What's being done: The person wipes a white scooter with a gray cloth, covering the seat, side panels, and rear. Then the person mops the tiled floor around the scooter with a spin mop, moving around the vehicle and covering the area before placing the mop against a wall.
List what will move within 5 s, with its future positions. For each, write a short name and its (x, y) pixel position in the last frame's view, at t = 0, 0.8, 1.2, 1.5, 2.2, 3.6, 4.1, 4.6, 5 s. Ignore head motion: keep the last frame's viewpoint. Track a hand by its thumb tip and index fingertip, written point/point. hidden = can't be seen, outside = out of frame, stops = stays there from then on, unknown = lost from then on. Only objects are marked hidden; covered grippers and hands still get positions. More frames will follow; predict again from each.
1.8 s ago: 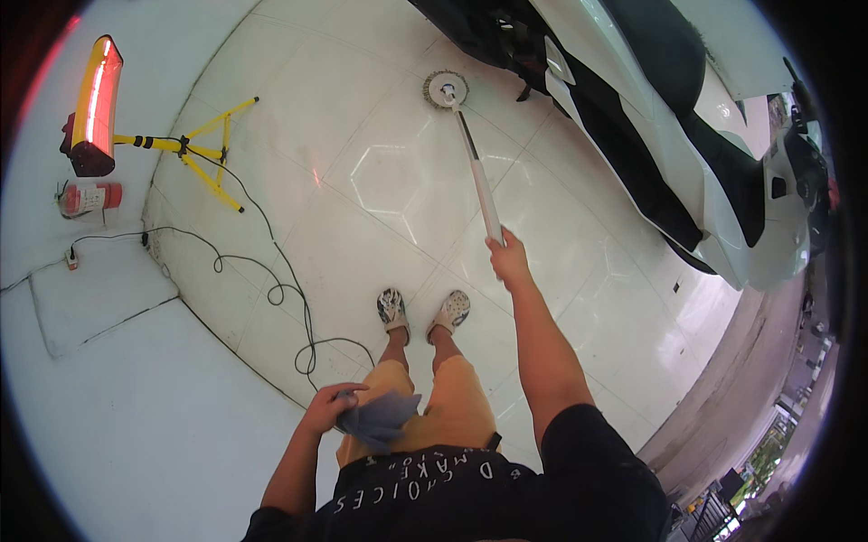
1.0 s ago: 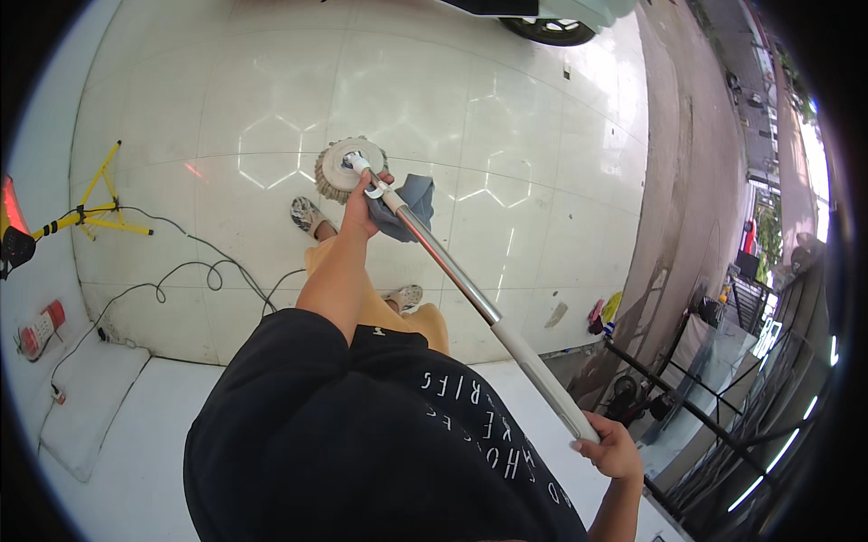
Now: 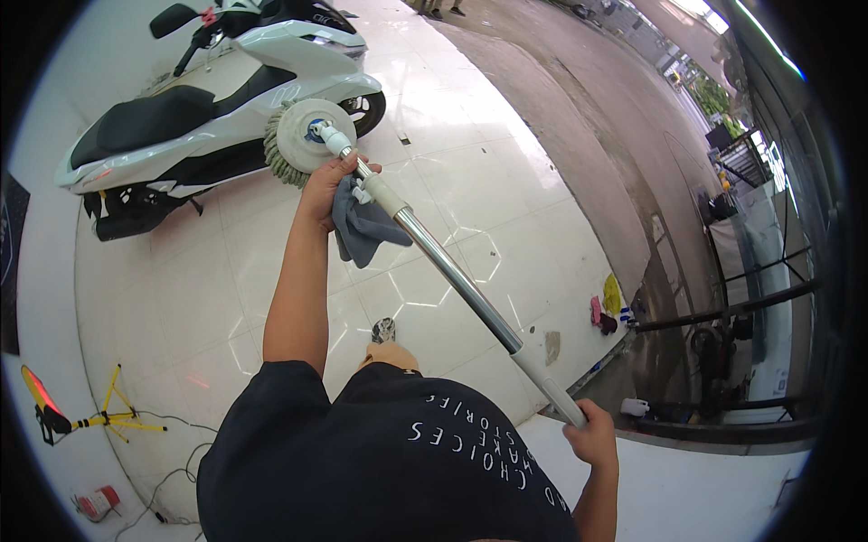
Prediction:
spin mop with metal handle: (420, 237) (551, 188) (566, 191) (574, 147) (578, 125) (569, 126) (568, 128) (578, 134) (572, 127)
gray cloth: (364, 226) (515, 197) (543, 201) (559, 159) (569, 129) (564, 145) (563, 145) (569, 144) (563, 136)
left hand: (352, 151)/(364, 160) (521, 142)/(523, 150) (545, 152)/(544, 158) (553, 116)/(552, 120) (569, 96)/(567, 102) (558, 109)/(557, 113) (557, 108)/(556, 113) (563, 110)/(563, 116) (560, 105)/(559, 110)
right hand: (572, 426)/(573, 405) (614, 307)/(623, 297) (604, 256)/(602, 257) (619, 204)/(617, 205) (598, 169)/(598, 158) (605, 165)/(600, 161) (603, 160)/(595, 164) (616, 173)/(609, 176) (605, 164)/(602, 162)

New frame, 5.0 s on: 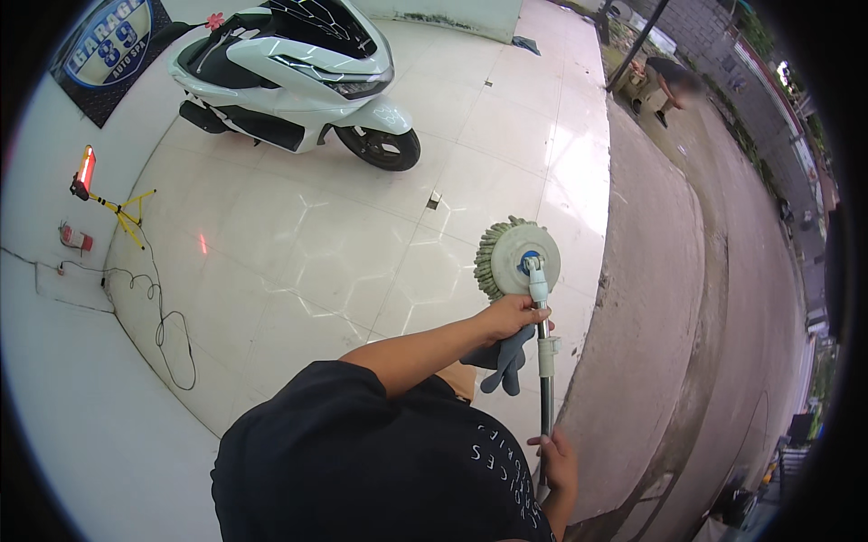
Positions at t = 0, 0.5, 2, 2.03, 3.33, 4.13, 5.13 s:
spin mop with metal handle: (545, 355) (653, 311) (689, 112) (689, 110) (668, 59) (646, 43) (641, 49)
gray cloth: (503, 359) (630, 314) (675, 110) (675, 109) (661, 58) (653, 50) (647, 59)
left hand: (550, 312)/(549, 318) (659, 280)/(655, 287) (669, 78)/(667, 83) (669, 77)/(667, 82) (654, 34)/(652, 37) (644, 28)/(639, 29) (634, 38)/(629, 39)
right hand: (537, 439)/(544, 429) (647, 390)/(645, 390) (719, 165)/(722, 164) (719, 163)/(722, 162) (706, 110)/(698, 108) (667, 76)/(660, 71) (657, 63)/(653, 65)

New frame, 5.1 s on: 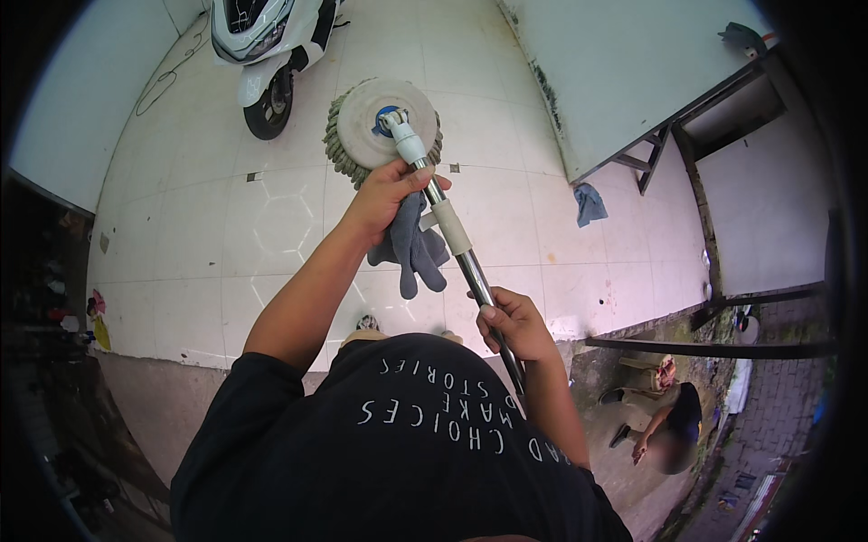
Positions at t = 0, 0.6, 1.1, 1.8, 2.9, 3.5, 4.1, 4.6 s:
spin mop with metal handle: (449, 225) (451, 180) (447, 192) (435, 183) (400, 234) (405, 244) (436, 212) (382, 170)
gray cloth: (412, 248) (429, 220) (413, 223) (348, 182) (405, 298) (438, 310) (451, 262) (396, 236)
left hand: (429, 169)/(434, 170) (433, 147)/(432, 147) (399, 128)/(422, 145) (297, 103)/(325, 113) (410, 235)/(416, 228) (446, 259)/(445, 262) (452, 218)/(452, 224) (398, 198)/(395, 210)
right hand: (480, 308)/(472, 301) (492, 251)/(496, 212) (487, 261)/(474, 255) (541, 258)/(546, 249) (537, 336)/(549, 337) (516, 343)/(530, 339) (575, 343)/(570, 325) (467, 219)/(464, 208)

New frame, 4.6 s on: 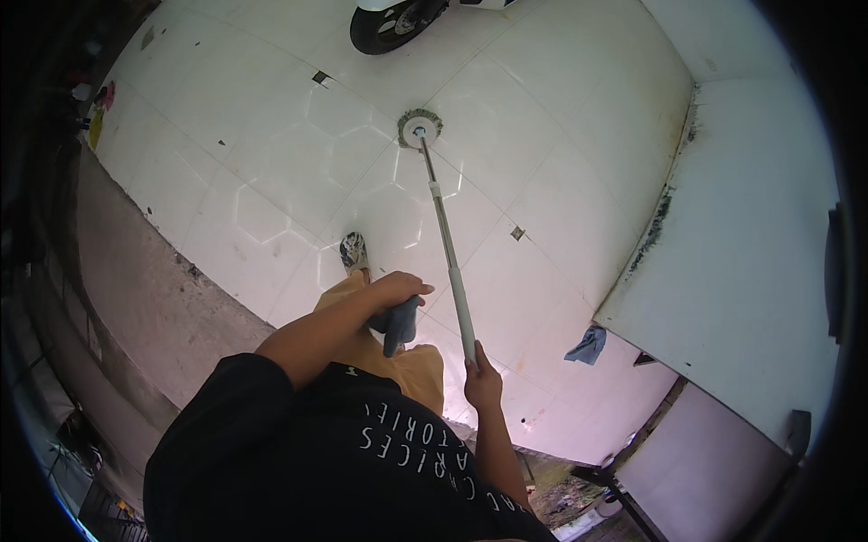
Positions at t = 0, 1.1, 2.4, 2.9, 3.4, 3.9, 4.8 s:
spin mop with metal handle: (443, 228) (441, 116) (357, 76) (273, 96) (244, 47) (210, 51) outside
gray cloth: (396, 322) (272, 338) (287, 384) (141, 316) (89, 237) (61, 224) (89, 55)
left hand: (430, 288)/(419, 285) (256, 304)/(257, 306) (266, 357)/(270, 357) (126, 300)/(132, 300) (80, 220)/(84, 221) (65, 200)/(68, 202) (93, 41)/(97, 40)
right hand: (470, 365)/(480, 346) (493, 217)/(494, 204) (415, 122)/(418, 108) (303, 177)/(316, 149) (245, 98)/(266, 89) (180, 130)/(199, 112) outside

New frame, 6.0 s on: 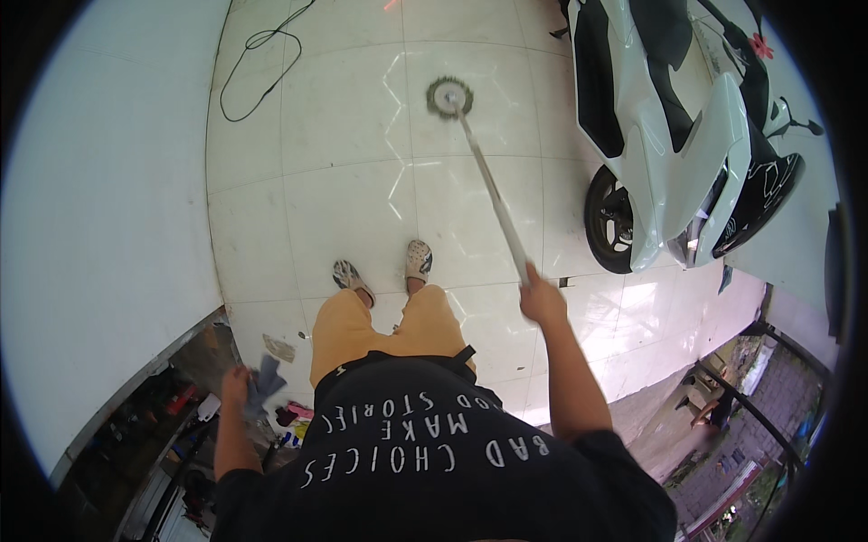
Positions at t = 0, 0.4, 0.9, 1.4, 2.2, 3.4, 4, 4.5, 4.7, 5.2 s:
spin mop with metal handle: (486, 176) (439, 135) (400, 157) (467, 8) (417, 38) (500, 22) (264, 157) (303, 185) (348, 160) (393, 6)
gray cloth: (262, 385) (240, 370) (162, 265) (166, 110) (177, 81) outside outside (202, 58) (162, 83) (203, 45)
left hand: (251, 371)/(248, 368) (231, 327)/(230, 325) (155, 241)/(157, 243) (161, 98)/(163, 95) (185, 58)/(187, 61) outside outside (219, 43)/(226, 39) (179, 65)/(182, 63) (216, 25)/(219, 29)
right hand: (524, 287)/(530, 259) (481, 244)/(491, 220) (397, 291)/(418, 270) (467, 55)/(480, 55) (362, 104)/(391, 105) (439, 41)/(453, 47) (176, 217)/(187, 234) (225, 300)/(243, 311) (304, 285)/(327, 290) (387, 56)/(404, 55)

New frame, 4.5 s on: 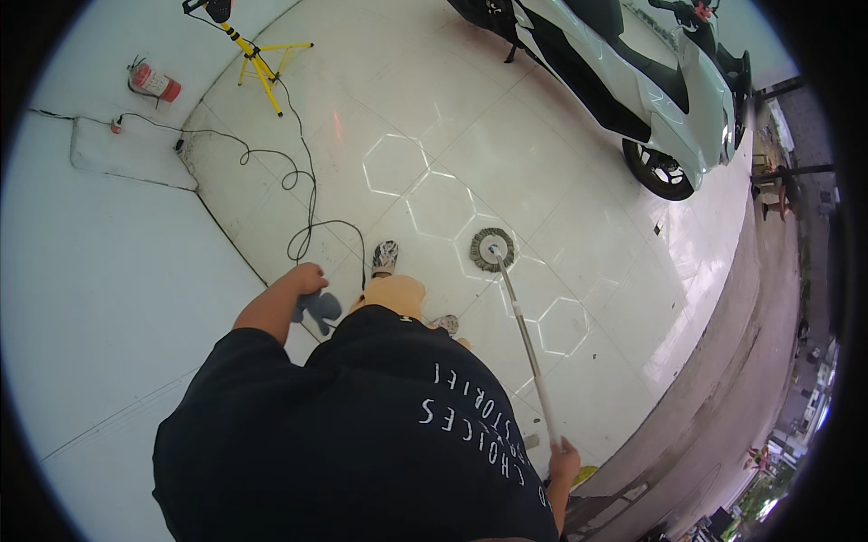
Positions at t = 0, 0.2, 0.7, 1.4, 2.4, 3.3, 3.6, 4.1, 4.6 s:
spin mop with metal handle: (522, 332) (551, 291) (476, 151) (372, 5) outside outside outside outside outside
gray cloth: (319, 309) (288, 357) (302, 296) (269, 243) (213, 141) (221, 97) (206, 105) (220, 93) hidden
left hand: (327, 285)/(321, 275) (293, 330)/(286, 325) (295, 269)/(295, 270) (258, 226)/(258, 234) (208, 130)/(209, 138) (214, 89)/(214, 98) (203, 96)/(203, 106) (210, 85)/(211, 95) (205, 98)/(206, 113)
right hand: (552, 442)/(563, 436) (611, 381)/(619, 371) (559, 210)/(558, 198) (404, 19)/(405, 21) outside outside (386, 2)/(393, 1) (392, 10)/(405, 11) (363, 3)/outside

